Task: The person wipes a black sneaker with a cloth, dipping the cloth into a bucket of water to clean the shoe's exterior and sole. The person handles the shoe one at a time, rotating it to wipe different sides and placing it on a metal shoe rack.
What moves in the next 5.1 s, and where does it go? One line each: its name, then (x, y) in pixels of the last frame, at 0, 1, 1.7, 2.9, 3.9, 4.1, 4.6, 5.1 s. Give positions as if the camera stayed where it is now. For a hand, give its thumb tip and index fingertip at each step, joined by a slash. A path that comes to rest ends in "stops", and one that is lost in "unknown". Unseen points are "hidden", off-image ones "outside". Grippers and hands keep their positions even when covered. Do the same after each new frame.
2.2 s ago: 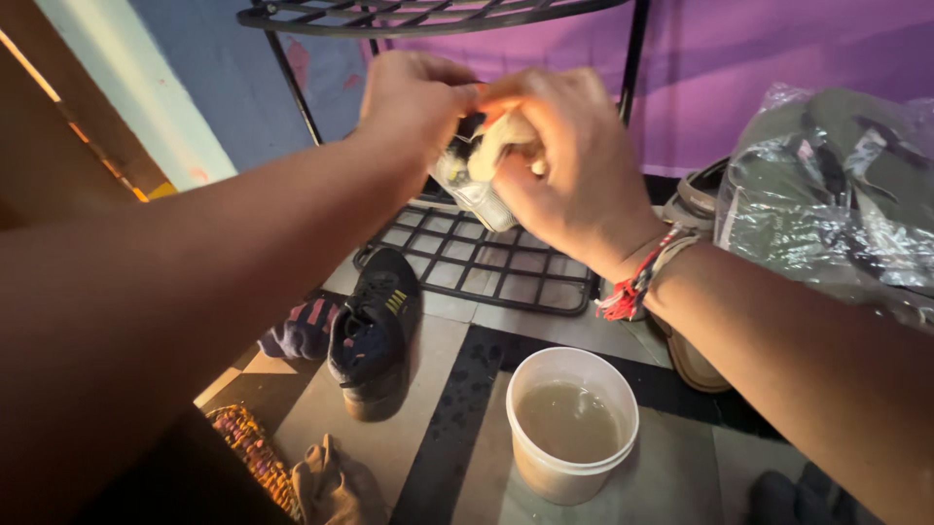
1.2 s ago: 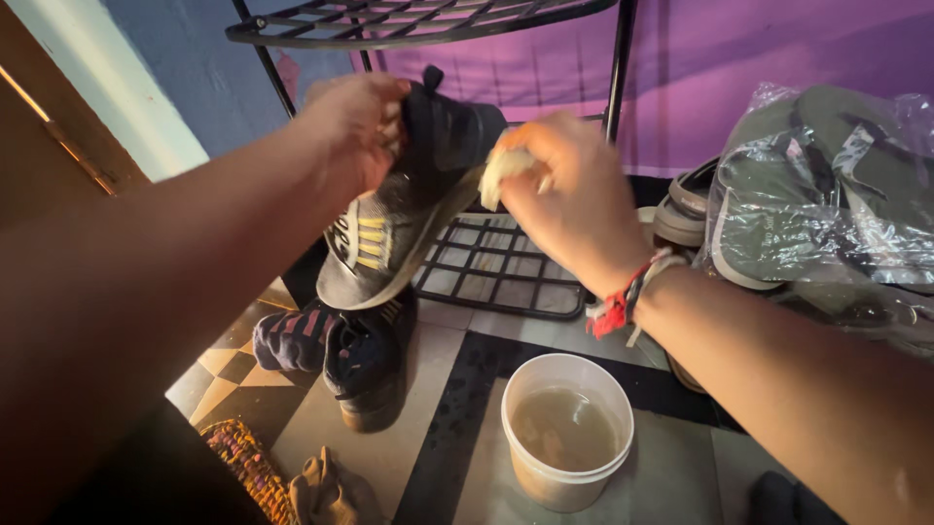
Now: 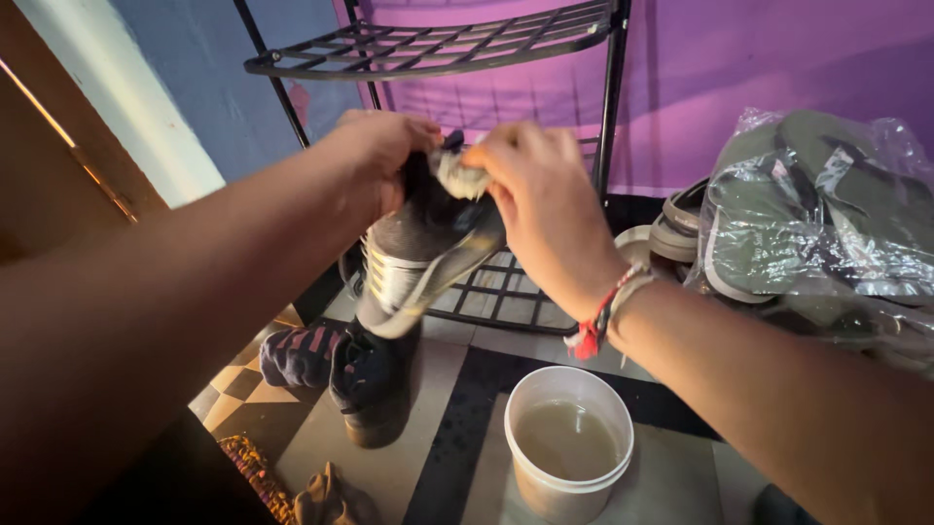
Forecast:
black sneaker with yellow stripes: (423, 241) (491, 215) (472, 217) (480, 217) (503, 193) (503, 193) (487, 210) (513, 211)
off-white cleaning cloth: (460, 174) (610, 182) (527, 196) (517, 316) (527, 255) (480, 268) (469, 240) (463, 213)
left hand: (441, 129)/(445, 124) (489, 230)/(441, 193) (488, 225)/(464, 225) (485, 218)/(455, 232) (493, 260)/(492, 269) (475, 254)/(488, 255) (476, 253)/(470, 240) (456, 218)/(452, 195)
right hand: (492, 185)/(466, 163) (623, 155)/(616, 150) (530, 201)/(533, 181) (522, 318)/(522, 300) (549, 234)/(570, 235) (490, 248)/(482, 247) (489, 229)/(512, 211) (553, 221)/(559, 241)

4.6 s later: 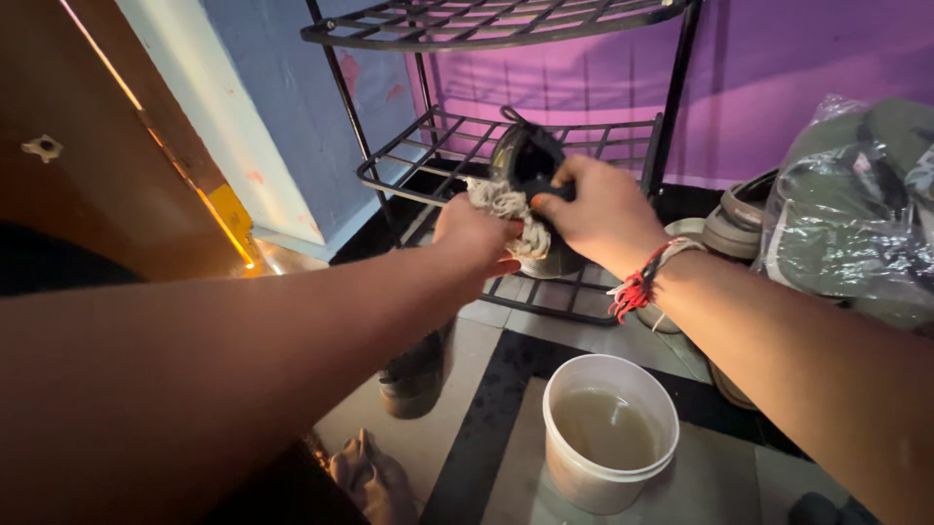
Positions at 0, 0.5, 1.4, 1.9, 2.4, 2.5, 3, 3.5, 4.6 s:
black sneaker with yellow stripes: (534, 182) (562, 186) (570, 177) (556, 202) (555, 197) (557, 197) (570, 189) (572, 184) (542, 190)
off-white cleaning cloth: (509, 214) (505, 185) (550, 204) (546, 186) (496, 159) (503, 155) (607, 351) (536, 191) (501, 214)
left hand: (516, 228)/(510, 214) (497, 191)/(494, 166) (555, 228)/(548, 197) (545, 215)/(540, 181) (500, 171)/(498, 148) (502, 174)/(502, 149) (579, 351)/(612, 325) (517, 199)/(530, 176) (508, 215)/(508, 209)
right hand: (535, 203)/(560, 186) (604, 200)/(608, 221) (600, 212)/(613, 230) (574, 236)/(595, 259) (584, 242)/(610, 278) (586, 235)/(609, 274) (599, 212)/(608, 257) (596, 205)/(606, 249) (543, 214)/(575, 176)

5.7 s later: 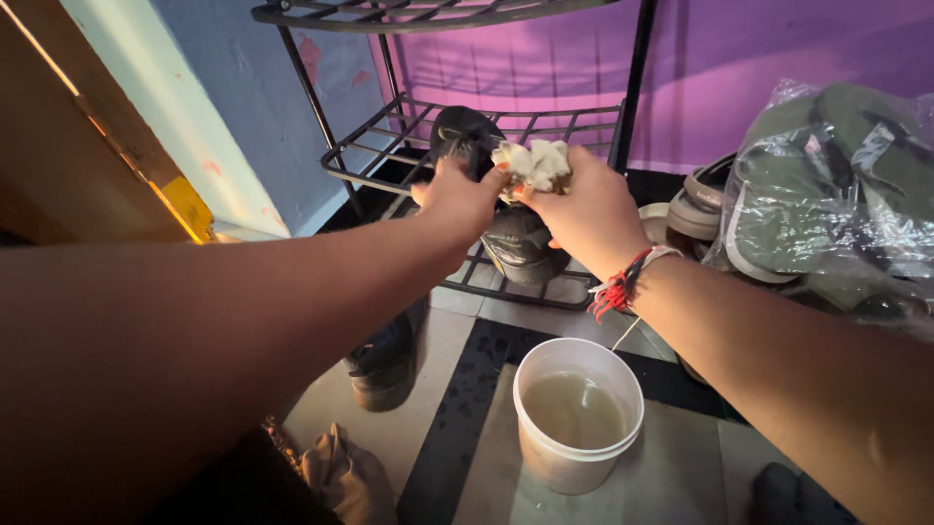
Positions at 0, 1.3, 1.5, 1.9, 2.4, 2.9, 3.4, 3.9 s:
black sneaker with yellow stripes: (496, 197) (495, 174) (502, 181) (492, 179) (511, 172) (490, 175) stops
off-white cleaning cloth: (533, 166) (545, 216) (574, 156) (503, 188) (589, 134) (516, 204) (467, 232) (514, 202)
left hand: (511, 167)/(470, 158) (459, 183)/(463, 175) (499, 180)/(459, 178) (480, 183)/(464, 153) (503, 202)/(475, 139) (488, 175)/(488, 120) (446, 199)/(469, 143) (475, 217)/(481, 189)
right hand: (522, 193)/(541, 172) (548, 207)/(548, 190) (585, 143)/(582, 133) (504, 214)/(497, 182) (588, 133)/(595, 109) (516, 205)/(518, 187) (468, 262)/(466, 237) (513, 212)/(505, 192)

